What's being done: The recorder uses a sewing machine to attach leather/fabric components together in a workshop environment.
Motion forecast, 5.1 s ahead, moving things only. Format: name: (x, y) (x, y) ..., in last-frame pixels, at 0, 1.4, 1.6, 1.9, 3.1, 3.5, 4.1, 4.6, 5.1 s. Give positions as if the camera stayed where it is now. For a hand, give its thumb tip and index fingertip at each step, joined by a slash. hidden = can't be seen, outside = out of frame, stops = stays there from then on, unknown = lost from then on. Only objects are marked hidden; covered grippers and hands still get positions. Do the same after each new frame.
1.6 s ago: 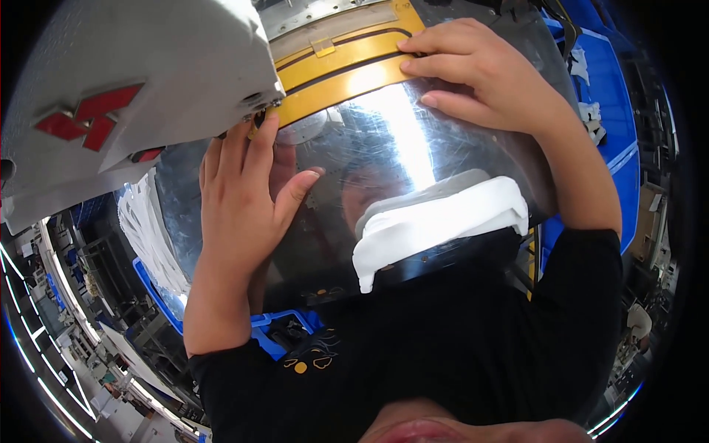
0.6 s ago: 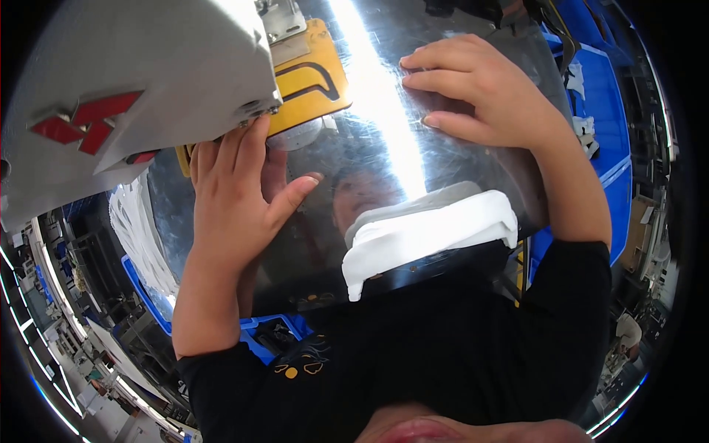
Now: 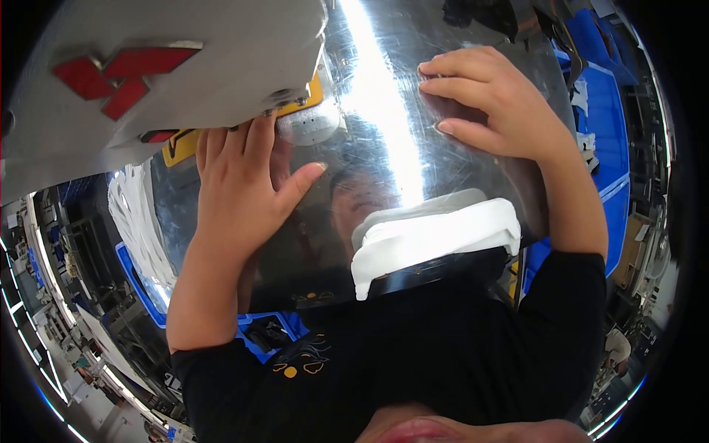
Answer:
yellow hinged sewing template: (249, 116) (249, 132) (259, 128) (282, 113) (343, 101) (400, 91) stops
black curved piece with white backing: hidden (275, 120) (283, 124) (297, 122) (347, 112) (400, 101) (402, 88) (403, 88) (425, 93)
left hand: (311, 166)/(269, 102) (313, 180)/(287, 126) (324, 189)/(301, 133) (330, 193)/(309, 133) (326, 188)/(303, 133) (322, 189)/(300, 138) (318, 185)/(301, 140) (323, 183)/(304, 140) (329, 162)/(298, 113)
right hand: (450, 118)/(435, 90) (447, 118)/(433, 90) (447, 119)/(433, 91) (449, 120)/(435, 91) (452, 101)/(448, 82) (458, 86)/(465, 73) (471, 118)/(475, 103) (456, 96)/(461, 68) (517, 102)/(525, 74)

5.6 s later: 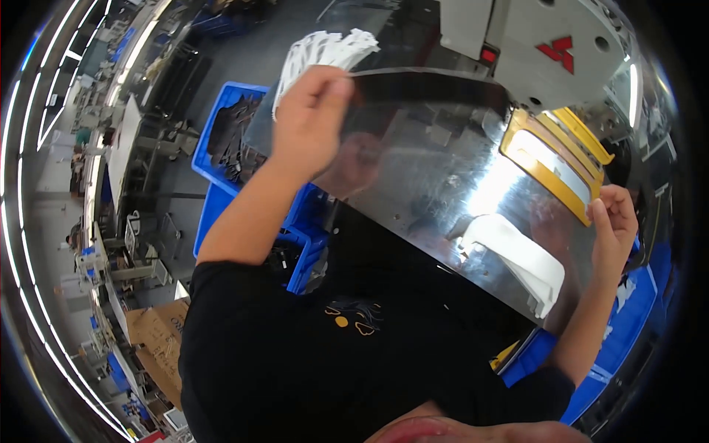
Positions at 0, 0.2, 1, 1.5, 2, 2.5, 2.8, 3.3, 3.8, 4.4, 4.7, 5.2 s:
black curved piece with white backing: (427, 86) (233, 76) hidden hidden hidden hidden hidden hidden hidden hidden hidden hidden
thin white notched strip: hidden hidden hidden hidden (333, 47) (344, 49) (350, 52) outside (371, 72) (446, 162) (427, 186) (540, 150)
left hand: (345, 82)/(349, 80) (200, 112)/(206, 110) (316, 105)/(304, 98) (331, 82)/(323, 80) (325, 58)/(326, 51) (324, 40)/(332, 46) (329, 50)/(334, 50) (307, 12)/(324, 10) (363, 66)/(370, 69) (406, 164)/(416, 161) (404, 124)/(419, 111) (468, 141)/(470, 112)
right hand: (596, 202)/(600, 190) (594, 198)/(595, 188) (579, 198)/(579, 184) (572, 201)/(573, 185) (566, 206)/(567, 192) (560, 209)/(563, 194) (559, 209)/(561, 196) (556, 210)/(559, 195) (555, 210)/(558, 194) (471, 182)/(465, 160) (477, 216)/(480, 203) (572, 193)/(576, 183)

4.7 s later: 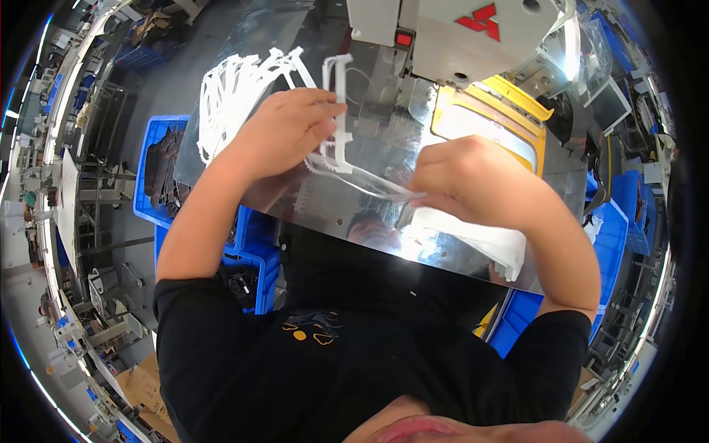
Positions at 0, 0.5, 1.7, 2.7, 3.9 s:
thin white notched strip: (363, 185) (480, 121) (505, 121) (499, 116) (495, 114)
left hand: (328, 126)/(343, 109) (397, 130)/(395, 100) (420, 168)/(433, 122) (426, 165)/(439, 122) (445, 166)/(445, 114)
right hand: (422, 203)/(422, 190) (517, 156)/(519, 145) (524, 161)/(545, 165) (496, 170)/(499, 148) (497, 157)/(501, 139)

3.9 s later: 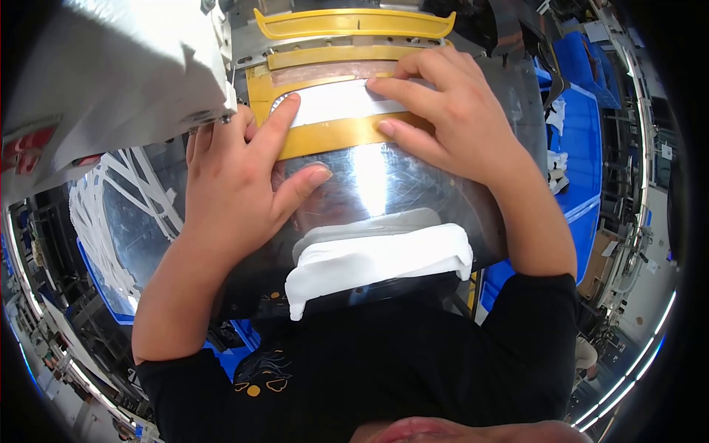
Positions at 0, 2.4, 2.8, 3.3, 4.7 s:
thin white notched strip: (341, 82) (334, 102) hidden hidden hidden
white curved fabric piece: (379, 257) (568, 100) (356, 82) (342, 93) (347, 104)
left hand: (318, 174)/(287, 104) (318, 259)/(342, 250) (318, 222)/(318, 178) (304, 193)/(283, 132) (263, 186)/(261, 146)
right hand: (388, 122)/(385, 93) (579, 127)/(561, 96) (352, 82)/(359, 75) (347, 92)/(351, 80) (437, 103)/(459, 105)

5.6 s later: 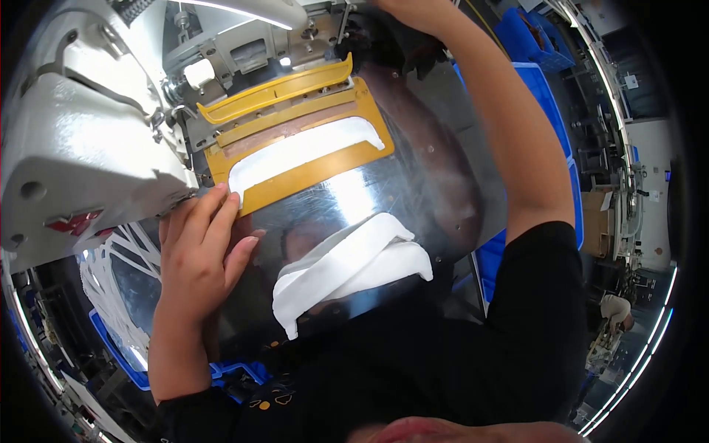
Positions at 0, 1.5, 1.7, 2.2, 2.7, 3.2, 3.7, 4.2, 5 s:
black curved leather piece: hidden (269, 159) (260, 163) (263, 166) (261, 163) (292, 151) (300, 149) (301, 147) (293, 149)
left hand: (246, 240)/(231, 199) (264, 242)/(256, 202) (268, 240)/(253, 193) (263, 237)/(247, 197) (256, 235)/(246, 201) (258, 233)/(247, 204) (243, 237)/(233, 210) (243, 238)/(231, 211) (250, 246)/(233, 205)
right hand: outside/(392, 1) (269, 153)/(275, 140) (269, 154)/(276, 142) (264, 156)/(282, 140) (251, 165)/(254, 152) (324, 138)/(333, 126) (355, 128)/(377, 128) (377, 137)/(400, 127) (408, 141)/(382, 138)

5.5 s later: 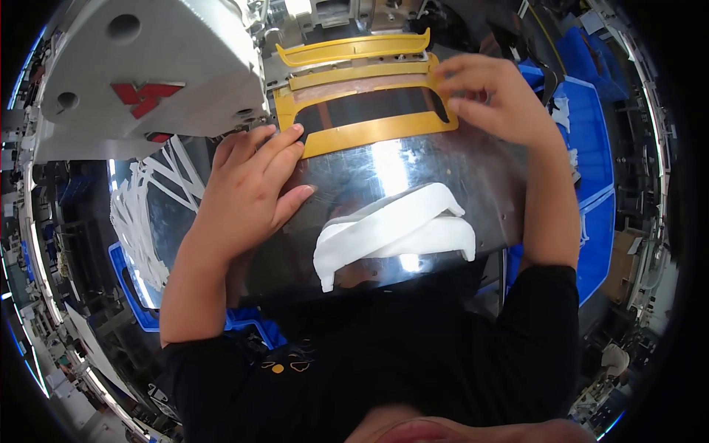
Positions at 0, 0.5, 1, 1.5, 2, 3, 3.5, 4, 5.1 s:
yellow hinged sewing template: (366, 107) (370, 105) (364, 105) (307, 119) (301, 119) (346, 106) (340, 79) (337, 79) (308, 98)
black curved leather piece: (368, 106) (372, 116) (364, 116) (315, 127) (307, 131) (341, 115) (336, 85) (334, 85) (310, 104)
left hand: (302, 189)/(295, 146) (308, 189)/(300, 145) (317, 195)/(301, 154) (328, 204)/(309, 151) (326, 213)/(300, 156) (325, 211)/(305, 156) (319, 196)/(294, 145) (312, 183)/(282, 136) (291, 181)/(259, 128)
right hand: (460, 99)/(444, 89) (470, 84)/(452, 82) (469, 128)/(438, 119) (408, 132)/(375, 133) (385, 144)/(372, 139) (391, 137)/(390, 132) (393, 105)/(381, 95) (386, 100)/(381, 94) (371, 119)/(360, 114)

